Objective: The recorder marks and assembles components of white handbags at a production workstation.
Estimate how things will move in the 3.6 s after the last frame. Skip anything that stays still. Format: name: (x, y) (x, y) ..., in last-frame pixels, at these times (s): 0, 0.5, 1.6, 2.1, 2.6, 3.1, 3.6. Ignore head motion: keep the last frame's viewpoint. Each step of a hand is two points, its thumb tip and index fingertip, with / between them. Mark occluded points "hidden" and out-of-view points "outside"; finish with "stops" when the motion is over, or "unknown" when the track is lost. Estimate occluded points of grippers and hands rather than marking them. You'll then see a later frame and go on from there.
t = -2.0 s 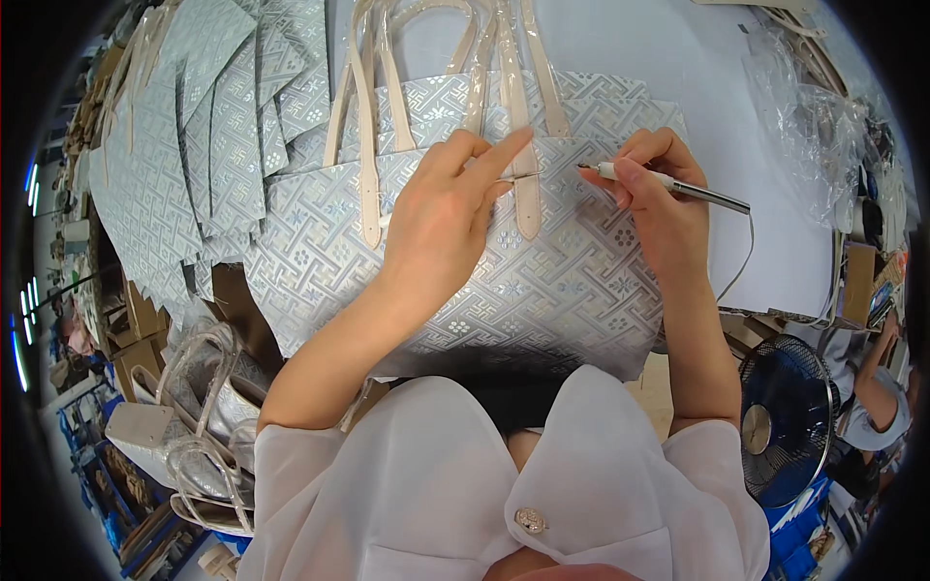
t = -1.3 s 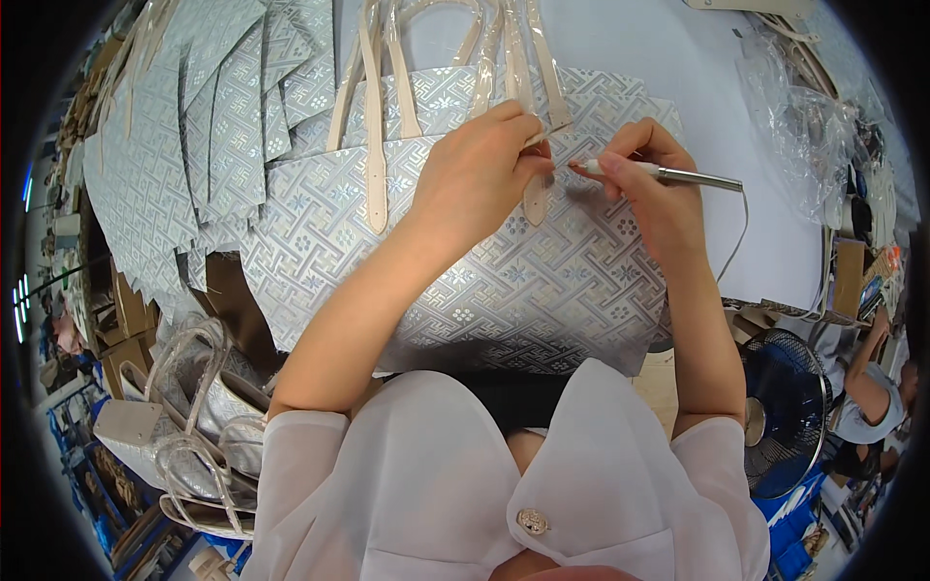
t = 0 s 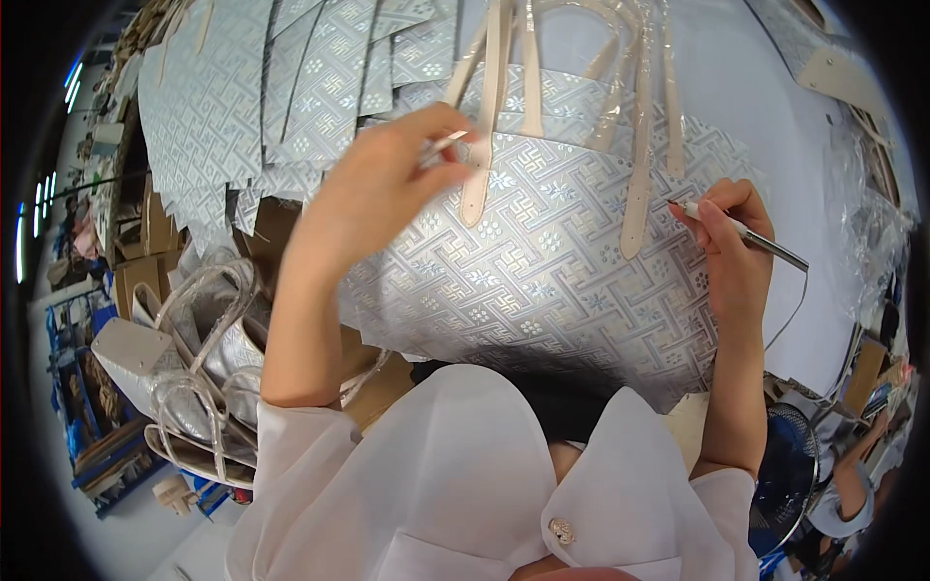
corded white and silver heat pen: (741, 232) (596, 169) (584, 177) (693, 139) (867, 234) (701, 243) (683, 250)
small white-handled awl: (448, 141) (462, 136) (455, 126) hidden hidden hidden (580, 201)
silver patterned bag panel with strap: (538, 254) (538, 254) (538, 254) (525, 258) (233, 94) (206, 113) (206, 113)
left hand: (452, 167)/(446, 157) (478, 161)/(468, 155) (483, 149)/(474, 138) (491, 116)/(462, 104) (205, 24)/outside (524, 240)/(571, 215) (586, 214)/(590, 195)
right hand: (704, 201)/(712, 211) (521, 169)/(539, 165) (514, 178)/(530, 167) (639, 97)/(635, 108) (882, 254)/(877, 249) (655, 221)/(661, 225) (629, 228)/(638, 231)

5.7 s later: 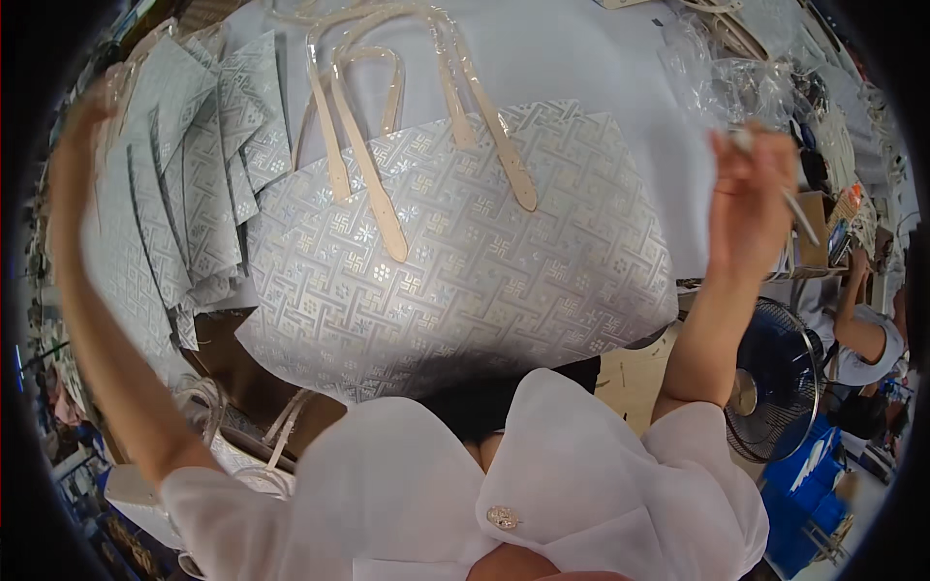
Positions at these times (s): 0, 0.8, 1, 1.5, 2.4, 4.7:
corded white and silver heat pen: (770, 174) (615, 179) (609, 185) (605, 187) (533, 180) (849, 173)
silver patterned bag panel with strap: (119, 247) (164, 169) (164, 169) (164, 169) (164, 169) hidden
silver patterned bag panel with strap: (465, 269) (465, 269) (465, 269) (465, 269) (465, 269) (194, 226)
left hand: (92, 113)/(101, 100) (522, 155)/(523, 150) (527, 152)/(523, 149) (532, 151)/(522, 151) (373, 252)/(401, 211) (83, 129)/(86, 119)
right hand: (760, 147)/(755, 154) (562, 172)/(575, 169) (557, 178)/(566, 173) (555, 182)/(565, 173) (490, 185)/(499, 181) (852, 186)/(846, 190)

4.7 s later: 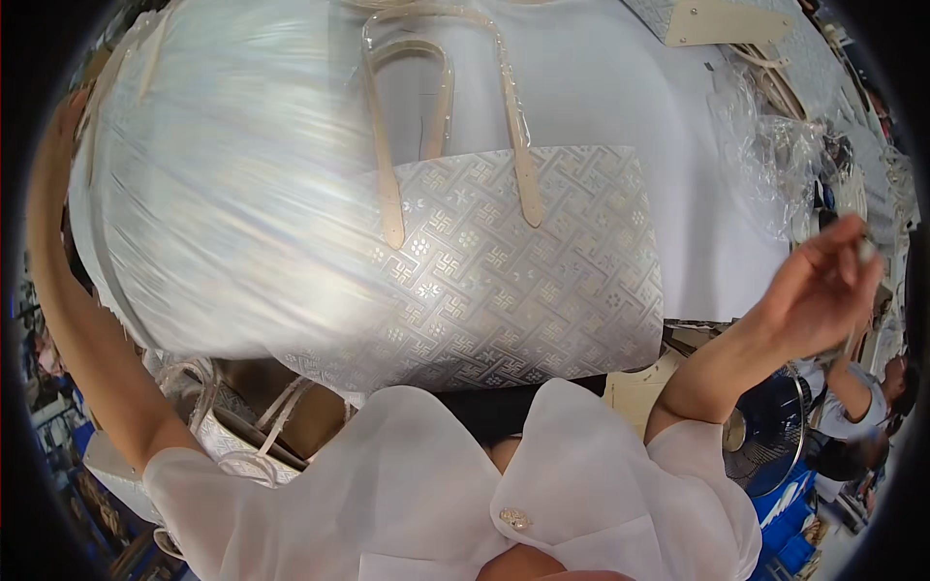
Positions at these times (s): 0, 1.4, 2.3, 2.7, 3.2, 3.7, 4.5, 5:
corded white and silver heat pen: (865, 254) (645, 191) (650, 193) (625, 203) (614, 208) (617, 202) (517, 160) (486, 187)
small white-handled awl: hidden (462, 145) (546, 184) (526, 171) (527, 161) (486, 121) (412, 199) (391, 180)
silver patterned bag panel with strap: (218, 203) (178, 169) stops
left hand: (106, 79)/(109, 68) (487, 179)/(523, 171) (548, 192)/(536, 175) (536, 176)/(529, 161) (541, 169)/(528, 155) (502, 128)/(506, 108) (411, 205)/(399, 200) (404, 185)/(390, 184)
right hand: (865, 266)/(859, 269) (602, 176)/(612, 182) (608, 172)/(618, 182) (578, 192)/(589, 192) (566, 200)/(578, 193) (573, 192)/(583, 188) (462, 166)/(472, 167) (434, 195)/(448, 187)

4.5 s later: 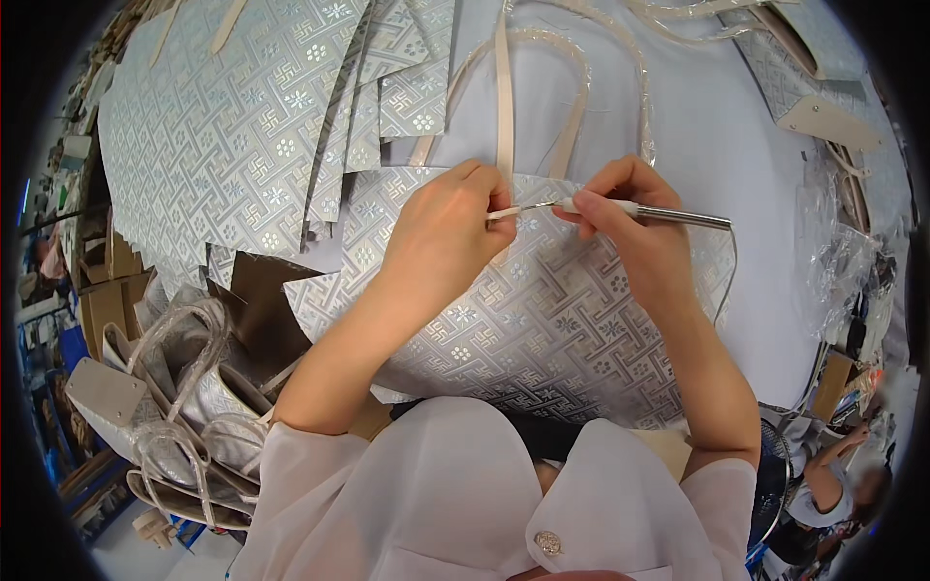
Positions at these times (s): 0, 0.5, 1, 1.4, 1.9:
corded white and silver heat pen: (642, 214) (599, 228) (600, 224) (835, 225) (836, 296)
small white-handled awl: (509, 212) (491, 185) (494, 177) (543, 170) hidden
left hand: (505, 218)/(494, 210) (504, 196)/(488, 188) (505, 185)/(487, 173) (544, 187)/(498, 149) unknown
right hand: (581, 199)/(592, 202) (539, 219)/(556, 214) (539, 217)/(554, 211) (849, 246)/(843, 243) (848, 306)/(847, 292)

